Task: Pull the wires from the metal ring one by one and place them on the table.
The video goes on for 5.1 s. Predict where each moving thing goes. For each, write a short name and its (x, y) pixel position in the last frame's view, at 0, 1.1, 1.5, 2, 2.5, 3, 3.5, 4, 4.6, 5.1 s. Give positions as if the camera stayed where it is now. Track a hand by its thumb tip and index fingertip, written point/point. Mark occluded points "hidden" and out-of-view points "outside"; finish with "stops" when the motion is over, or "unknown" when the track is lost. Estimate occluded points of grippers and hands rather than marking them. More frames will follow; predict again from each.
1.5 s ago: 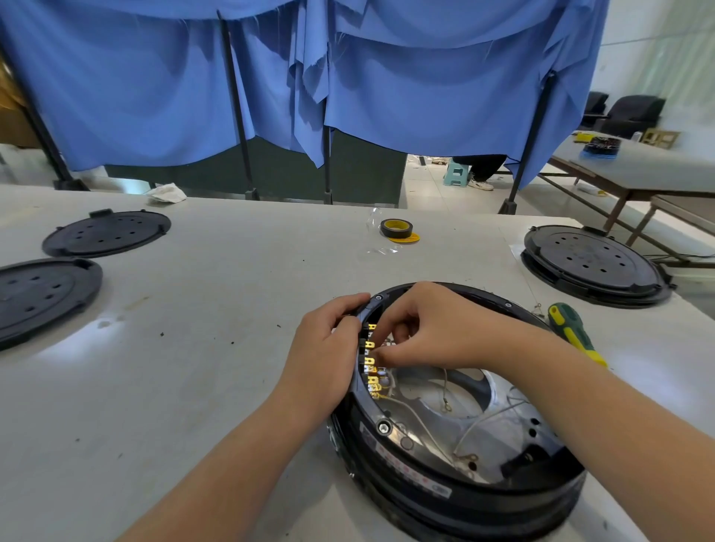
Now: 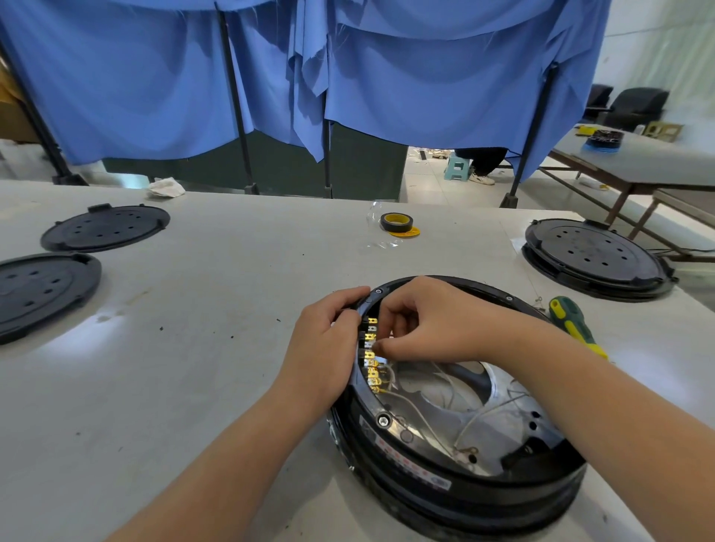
right hand: (374, 349)/(380, 348) (363, 360)/(365, 368) (371, 363)/(376, 369) (378, 363)/(384, 371) (380, 363)/(395, 369) (378, 362)/(396, 369) (389, 361)/(375, 361) (368, 384)/(360, 378) (370, 381)/(373, 386) (370, 383)/(378, 388)

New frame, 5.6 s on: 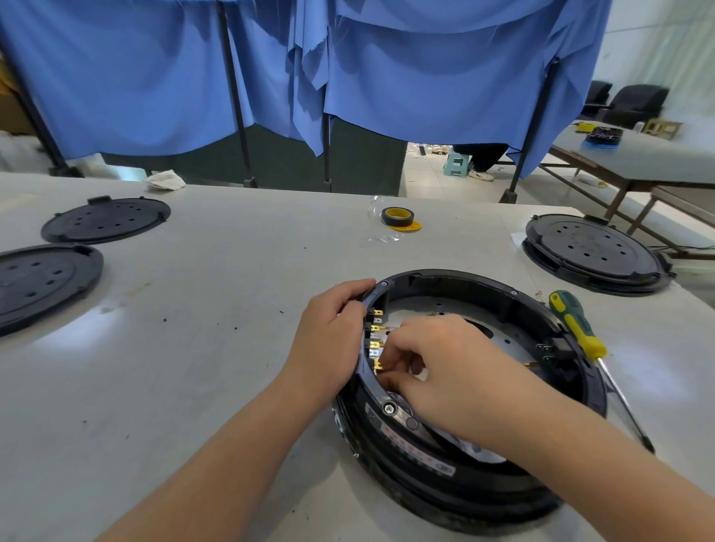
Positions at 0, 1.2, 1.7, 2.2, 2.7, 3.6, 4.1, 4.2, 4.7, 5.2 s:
single white wire with brass terminals: hidden (457, 347) (481, 303) (509, 231) hidden hidden (495, 276) stops
right hand: (375, 373)/(389, 381) (426, 315)/(426, 310) (444, 287)/(444, 278) (501, 195)/(496, 197) (467, 273)/(467, 275) (387, 302)/(381, 304) (373, 330)/(374, 333) (371, 329)/(374, 333) (373, 330)/(378, 334) (374, 329)/(385, 338)

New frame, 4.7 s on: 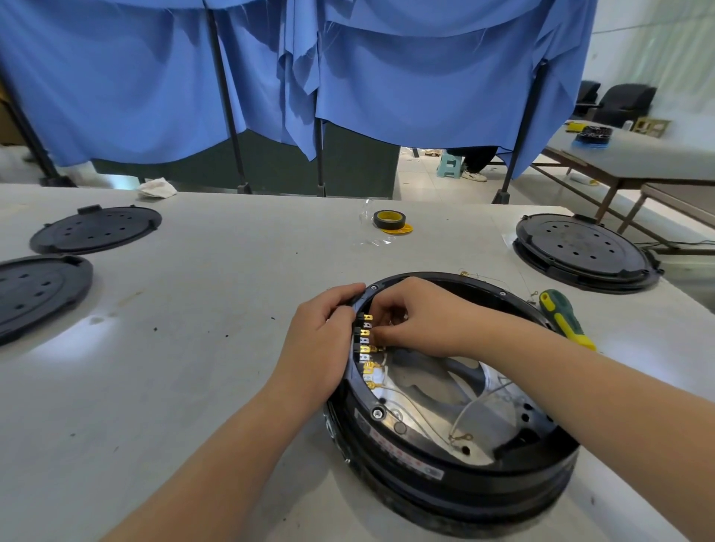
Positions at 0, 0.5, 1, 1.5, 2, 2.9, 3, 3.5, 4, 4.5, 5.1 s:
right hand: (363, 335)/(368, 338) (364, 333)/(375, 342) (364, 335)/(373, 338) (369, 334)/(373, 336) (373, 320)/(372, 316) (367, 365)/(388, 375) (368, 364)/(389, 373) (373, 365)/(396, 374) (377, 378)/(379, 379) (387, 381)/(381, 389) (388, 382)/(382, 389)

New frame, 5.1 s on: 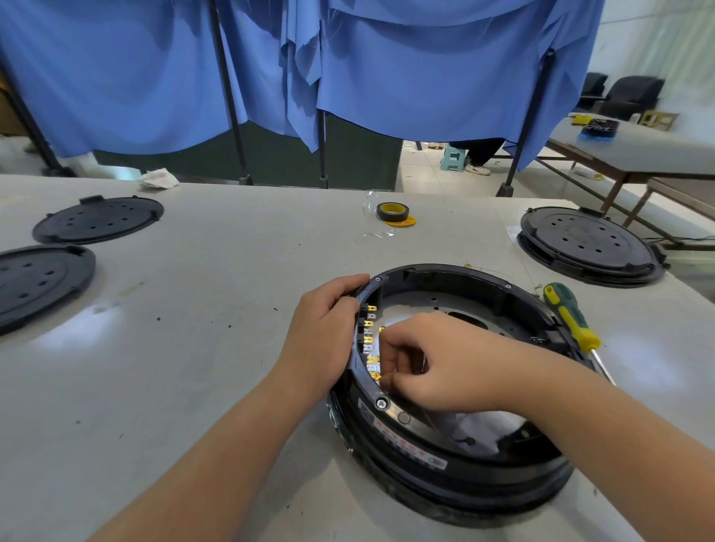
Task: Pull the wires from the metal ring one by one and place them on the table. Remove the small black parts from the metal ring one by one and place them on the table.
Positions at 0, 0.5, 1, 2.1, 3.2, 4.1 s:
black metal ring housing: (458, 392) (457, 392) (453, 392) (456, 391) (459, 389) (422, 386)
bunch of white wires with brass terminals: (441, 418) (448, 418) (440, 367) (476, 257) (478, 269) (492, 274)
left hand: (347, 299)/(372, 271) (350, 300)/(373, 273) (348, 299)/(373, 273) (350, 298)/(375, 273) (351, 297)/(377, 272) (339, 284)/(371, 264)
right hand: (391, 373)/(385, 379) (391, 372)/(395, 377) (390, 319)/(394, 327) (445, 236)/(444, 239) (459, 245)/(449, 247) (490, 307)/(486, 263)

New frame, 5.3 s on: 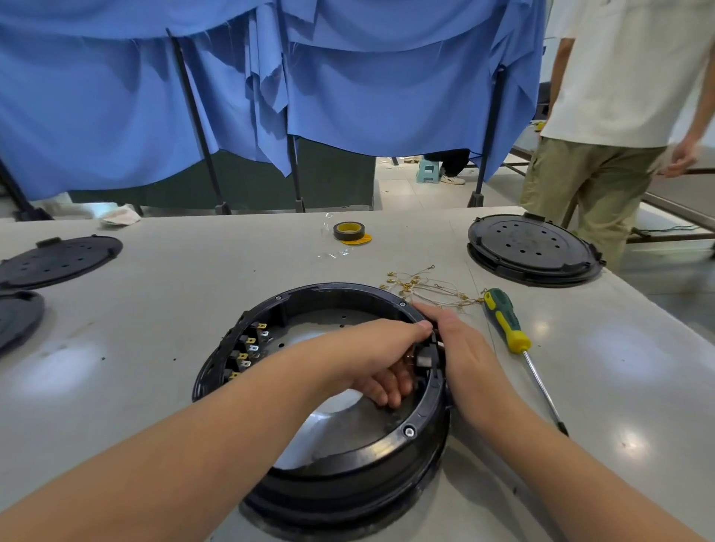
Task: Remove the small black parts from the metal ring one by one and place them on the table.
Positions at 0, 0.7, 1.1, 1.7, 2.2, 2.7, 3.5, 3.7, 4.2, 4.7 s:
small black socket part: (425, 358) (425, 353) (424, 335) (423, 330) (427, 324) (428, 330) (437, 352) (448, 341) (461, 295) (453, 307)
left hand: (431, 322)/(417, 373) (432, 325)/(416, 361) (426, 316)/(416, 357) (428, 353)/(417, 290) (444, 394)/(419, 301) (441, 391)/(419, 300) stops
right hand: (440, 310)/(403, 302) (437, 311)/(399, 299) (443, 314)/(404, 294) (415, 314)/(414, 322) (432, 297)/(413, 313) (424, 332)/(417, 323) (443, 378)/(422, 342) (430, 349)/(422, 320) (446, 307)/(452, 294) (444, 308)/(453, 287)

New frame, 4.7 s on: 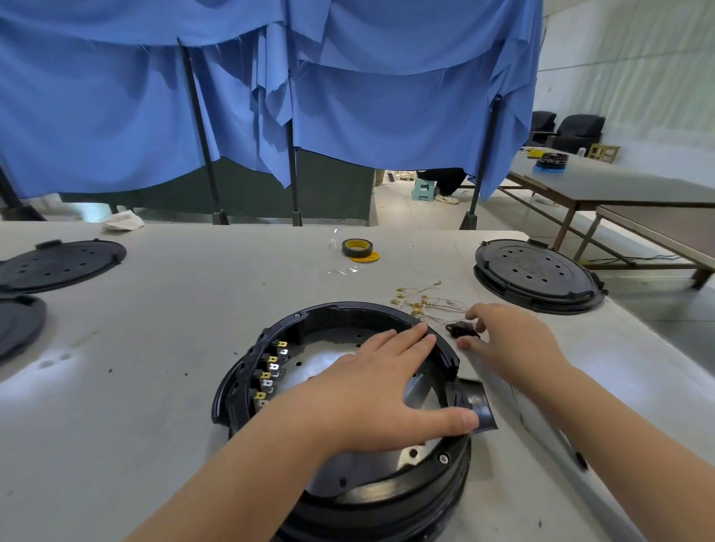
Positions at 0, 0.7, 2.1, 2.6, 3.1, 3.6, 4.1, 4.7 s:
black metal ring housing: (346, 422) (361, 418) (446, 421) stops
left hand: (472, 417)/(439, 325) (323, 306)/(321, 293) (340, 377)/(345, 377) (347, 388)/(341, 393) (347, 388)/(339, 395) (342, 408)/(338, 397) (342, 415)/(333, 409) (341, 412)/(324, 418)
right hand: (457, 331)/(466, 311) (431, 333)/(419, 315) (356, 362)/(363, 382) (355, 372)/(366, 389) (355, 367)/(356, 380) (325, 360)/(353, 373) (325, 358)/(351, 370) (323, 358)/(347, 370)

